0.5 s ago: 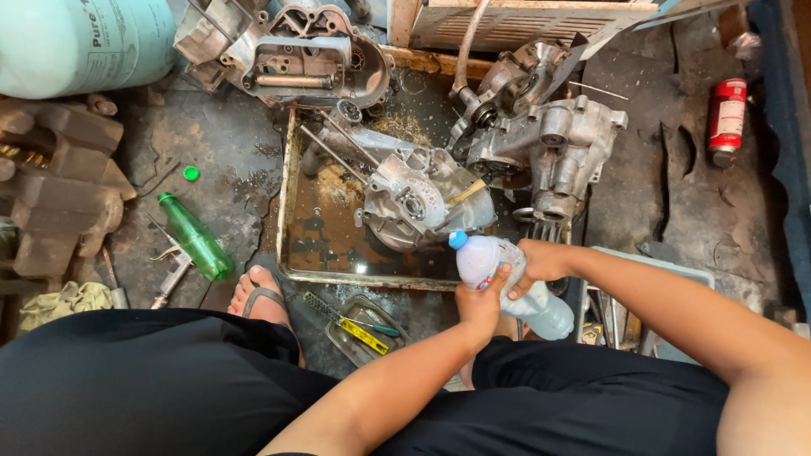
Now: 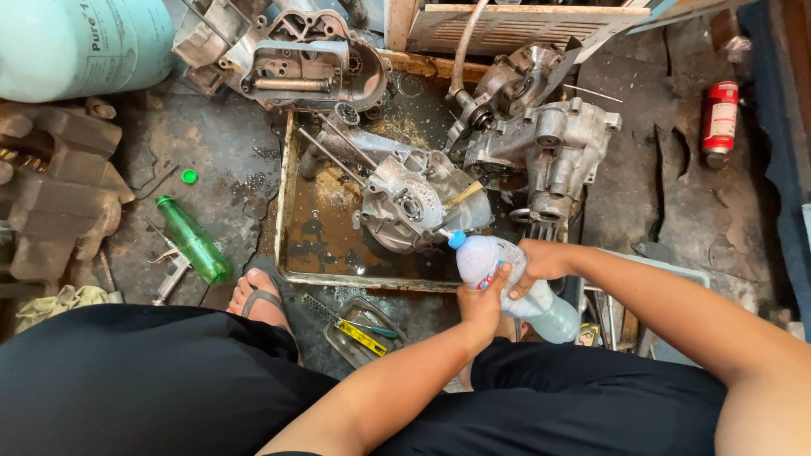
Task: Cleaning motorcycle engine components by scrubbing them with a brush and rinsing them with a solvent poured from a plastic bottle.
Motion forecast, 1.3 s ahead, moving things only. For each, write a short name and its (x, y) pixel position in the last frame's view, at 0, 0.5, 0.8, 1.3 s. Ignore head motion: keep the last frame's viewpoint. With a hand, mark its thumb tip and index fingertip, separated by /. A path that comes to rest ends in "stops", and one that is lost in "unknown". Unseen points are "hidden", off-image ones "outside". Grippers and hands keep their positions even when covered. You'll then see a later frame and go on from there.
clear plastic bottle with blue cap: (512, 286) (531, 296) (534, 299) (525, 287)
left hand: (512, 266)/(499, 275) (528, 274)/(516, 284) (530, 274)/(518, 286) (520, 264)/(509, 274)
right hand: (505, 301)/(512, 285) (520, 310)/(527, 294) (525, 311)/(532, 294) (518, 300)/(524, 284)

